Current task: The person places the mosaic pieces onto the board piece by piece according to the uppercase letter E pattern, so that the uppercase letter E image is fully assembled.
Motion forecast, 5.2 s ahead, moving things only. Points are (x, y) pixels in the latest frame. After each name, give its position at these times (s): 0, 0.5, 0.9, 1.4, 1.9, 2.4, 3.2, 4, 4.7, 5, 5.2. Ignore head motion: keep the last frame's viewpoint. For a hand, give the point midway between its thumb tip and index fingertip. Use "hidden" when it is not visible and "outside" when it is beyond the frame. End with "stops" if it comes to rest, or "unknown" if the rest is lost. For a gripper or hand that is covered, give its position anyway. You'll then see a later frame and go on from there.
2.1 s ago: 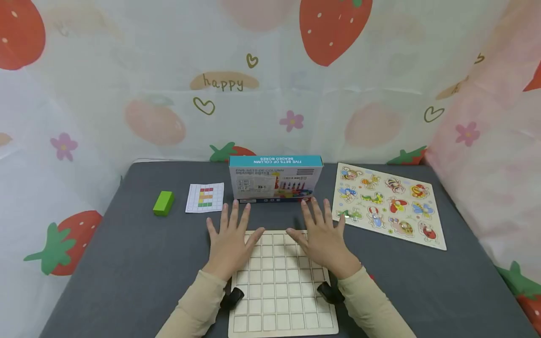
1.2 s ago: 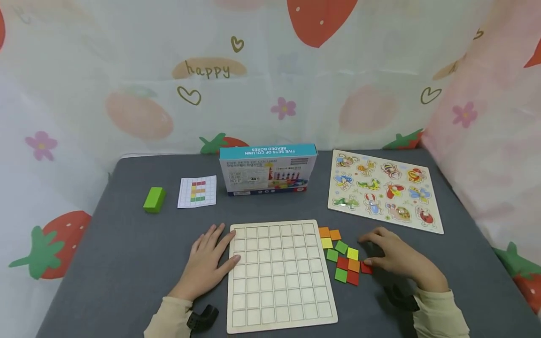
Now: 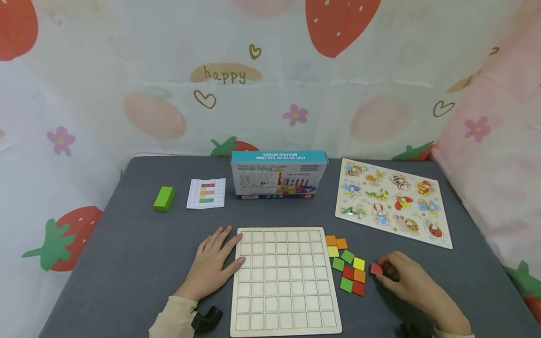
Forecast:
red square mosaic tile: (376, 269) (333, 244) (293, 241) (271, 248) stops
yellow square mosaic tile: (359, 264) (359, 264) (359, 264) (359, 264) (359, 264) (359, 264) (359, 264) (359, 257) (359, 256) (362, 255) (361, 249)
right hand: (366, 265) (326, 241) (289, 239) (268, 243) (266, 244) (265, 244) (334, 246) (350, 253) (349, 252) (351, 251) (351, 247)

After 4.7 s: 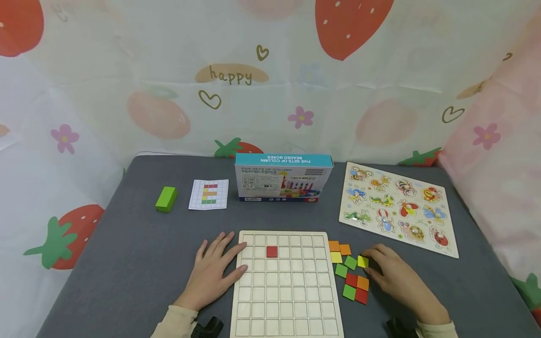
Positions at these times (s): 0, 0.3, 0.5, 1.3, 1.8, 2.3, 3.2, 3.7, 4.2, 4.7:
yellow square mosaic tile: (363, 262) (366, 261) (365, 256) (296, 249) (284, 251) stops
right hand: (352, 257) (354, 256) (354, 252) (292, 246) (280, 247) (281, 250) (327, 261) (347, 271) stops

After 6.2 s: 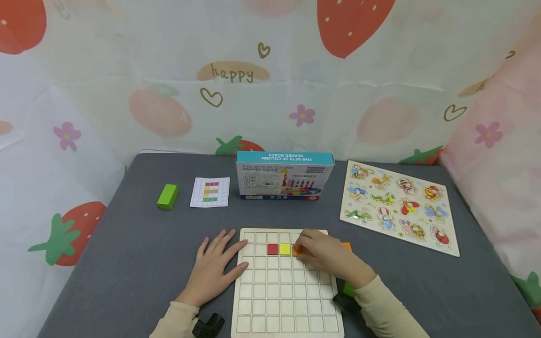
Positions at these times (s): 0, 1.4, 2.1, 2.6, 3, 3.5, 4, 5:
red square mosaic tile: (362, 295) (362, 295) (361, 297) (361, 295) (362, 289) (329, 263) (287, 259) (273, 263)
right hand: (291, 250) (304, 248) (347, 290) (348, 288) (350, 283) (321, 264) (283, 258) (269, 260)

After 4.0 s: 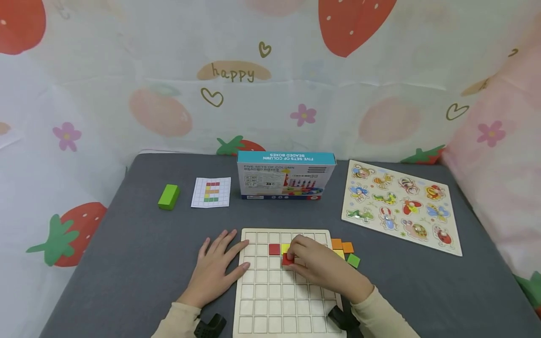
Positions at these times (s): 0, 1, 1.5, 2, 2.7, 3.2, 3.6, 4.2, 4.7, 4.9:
red square mosaic tile: (288, 259) (274, 263) stops
orange square mosaic tile: (347, 247) (347, 247) (347, 247) (347, 247) (347, 249) (348, 245) (349, 244) (349, 243) (344, 241) (333, 244)
right hand: (284, 259) (270, 261) (270, 261) (302, 253) (332, 249) (336, 243) (340, 241) (338, 239) (333, 238) (324, 242)

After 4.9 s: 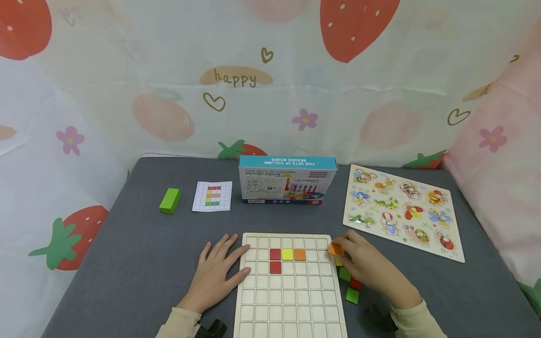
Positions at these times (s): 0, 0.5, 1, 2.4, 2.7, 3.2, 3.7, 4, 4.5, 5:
orange square mosaic tile: (335, 249) (302, 261) (277, 280) stops
green square mosaic tile: (355, 266) (355, 266) (355, 266) (355, 266) (355, 266) (355, 266) (353, 263) (353, 262) (346, 256) (313, 268)
right hand: (325, 246) (296, 259) (276, 276) (288, 277) (321, 268) (345, 262) (345, 257) (343, 258) (337, 255) (309, 266)

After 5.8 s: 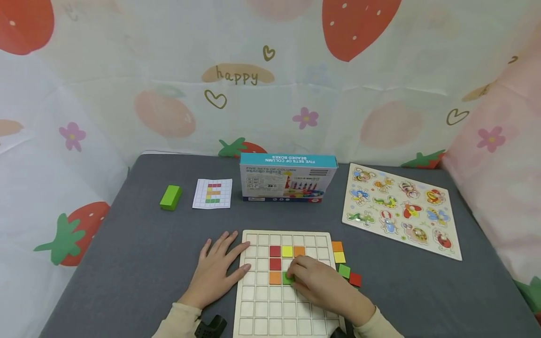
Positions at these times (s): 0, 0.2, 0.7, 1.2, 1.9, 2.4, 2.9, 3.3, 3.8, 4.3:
red square mosaic tile: (355, 280) (355, 280) (355, 280) (355, 279) (355, 277) (355, 275) (352, 272) (328, 272) (305, 275) (300, 276)
right hand: (285, 275) (285, 275) (285, 275) (318, 268) (346, 276) (348, 275) (345, 272) (324, 272) (303, 275) (297, 275)

